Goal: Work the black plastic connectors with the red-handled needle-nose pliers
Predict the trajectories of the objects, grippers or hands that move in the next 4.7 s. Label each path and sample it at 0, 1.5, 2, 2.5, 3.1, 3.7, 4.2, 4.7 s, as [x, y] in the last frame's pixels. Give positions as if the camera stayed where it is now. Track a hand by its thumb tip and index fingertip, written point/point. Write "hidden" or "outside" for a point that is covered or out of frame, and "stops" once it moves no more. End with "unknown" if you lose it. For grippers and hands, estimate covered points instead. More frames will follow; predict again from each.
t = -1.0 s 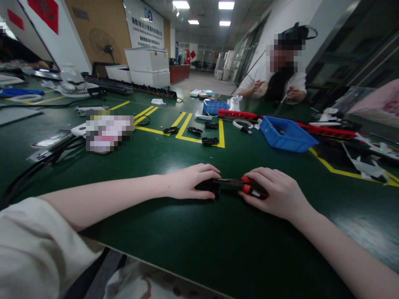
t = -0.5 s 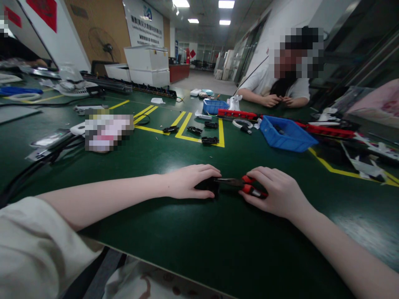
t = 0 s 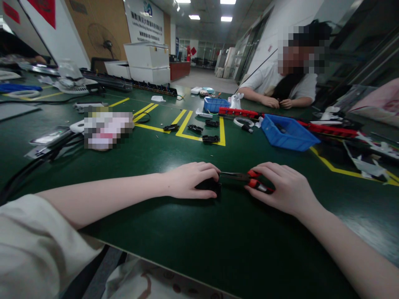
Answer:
black plastic connector: [210, 186] [221, 186] [219, 189] [218, 188] stops
left hand: [214, 196]/[216, 184] [221, 188]/[219, 182] [216, 185]/[215, 184] [215, 182]/[213, 183] [214, 180]/[216, 181] [214, 180]/[217, 180] [213, 184]/[212, 185] [214, 185]/[213, 186]

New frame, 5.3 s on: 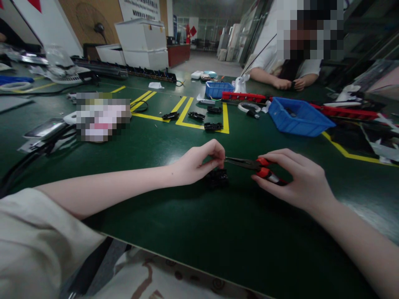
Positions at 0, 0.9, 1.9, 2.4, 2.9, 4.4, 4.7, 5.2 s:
red-handled needle-nose pliers: [261, 169] [255, 174] [254, 176] [253, 176] stops
left hand: [220, 161]/[221, 159] [214, 191]/[221, 163] [211, 184]/[218, 173] [211, 182]/[218, 171] [221, 185]/[221, 173] [216, 191]/[222, 173] [216, 187]/[218, 174] [216, 186]/[220, 174]
right hand: [254, 174]/[256, 163] [249, 181]/[251, 172] [250, 181]/[252, 172] [249, 182]/[251, 172] [249, 182]/[251, 172] [246, 181]/[248, 174] stops

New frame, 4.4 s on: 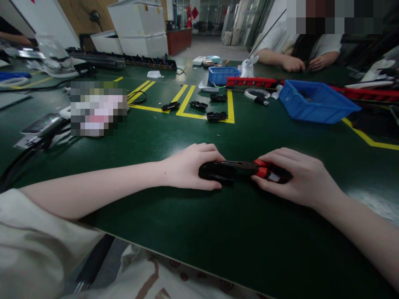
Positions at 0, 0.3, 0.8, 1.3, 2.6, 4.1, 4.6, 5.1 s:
red-handled needle-nose pliers: [261, 169] [259, 169] [258, 169] [258, 169] [267, 164] [265, 161] [273, 159] [273, 159]
left hand: [220, 186]/[226, 167] [220, 181]/[221, 167] [219, 181]/[224, 167] [220, 181]/[223, 167] [218, 178]/[226, 166] [217, 187]/[226, 172] [218, 189]/[224, 172] [226, 179]/[227, 170]
right hand: [254, 175]/[255, 167] [253, 175]/[253, 167] [253, 175]/[253, 167] [253, 174]/[254, 165] [262, 167]/[261, 155] [263, 168]/[260, 152] [237, 186]/[220, 176] [239, 181]/[224, 180]

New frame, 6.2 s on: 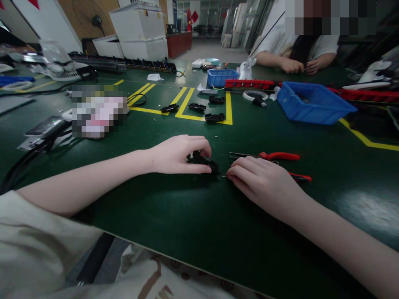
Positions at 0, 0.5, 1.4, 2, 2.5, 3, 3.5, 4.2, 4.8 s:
black plastic connector: [204, 164] [213, 173] [214, 178] [215, 178] [214, 176] [214, 176] [215, 176] [218, 176] [213, 167]
left hand: [213, 171]/[208, 160] [215, 182]/[216, 170] [218, 191]/[216, 174] [215, 188]/[219, 172] [217, 187]/[221, 177] [218, 187]/[221, 176] [219, 188]/[222, 176] [217, 183]/[230, 166] [215, 175]/[221, 165]
right hand: [231, 174]/[227, 177] [241, 169]/[238, 174] [244, 174]/[246, 181] [241, 169]/[233, 170] [233, 171]/[228, 177] [229, 174]/[226, 179] [229, 173]/[225, 178] [264, 179]/[259, 150] [268, 168]/[272, 150]

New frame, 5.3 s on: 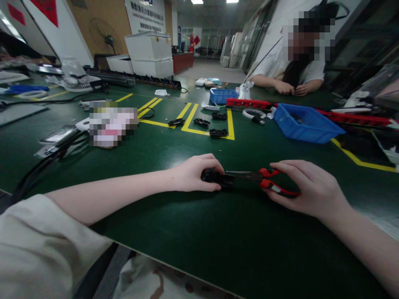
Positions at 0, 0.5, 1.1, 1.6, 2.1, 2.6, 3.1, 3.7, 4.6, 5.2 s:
left hand: [220, 188]/[223, 177] [219, 189]/[223, 177] [219, 189]/[223, 179] [219, 189]/[224, 176] [219, 188]/[224, 177] [219, 185]/[225, 177] [219, 186]/[233, 175] [219, 192]/[231, 175] stops
right hand: [267, 183]/[267, 168] [264, 185]/[262, 170] [266, 186]/[264, 172] [266, 184]/[263, 173] [264, 190]/[260, 176] [265, 191]/[260, 176] [265, 190]/[263, 177] [267, 187]/[263, 173] [266, 185]/[260, 169] [264, 187]/[259, 173]

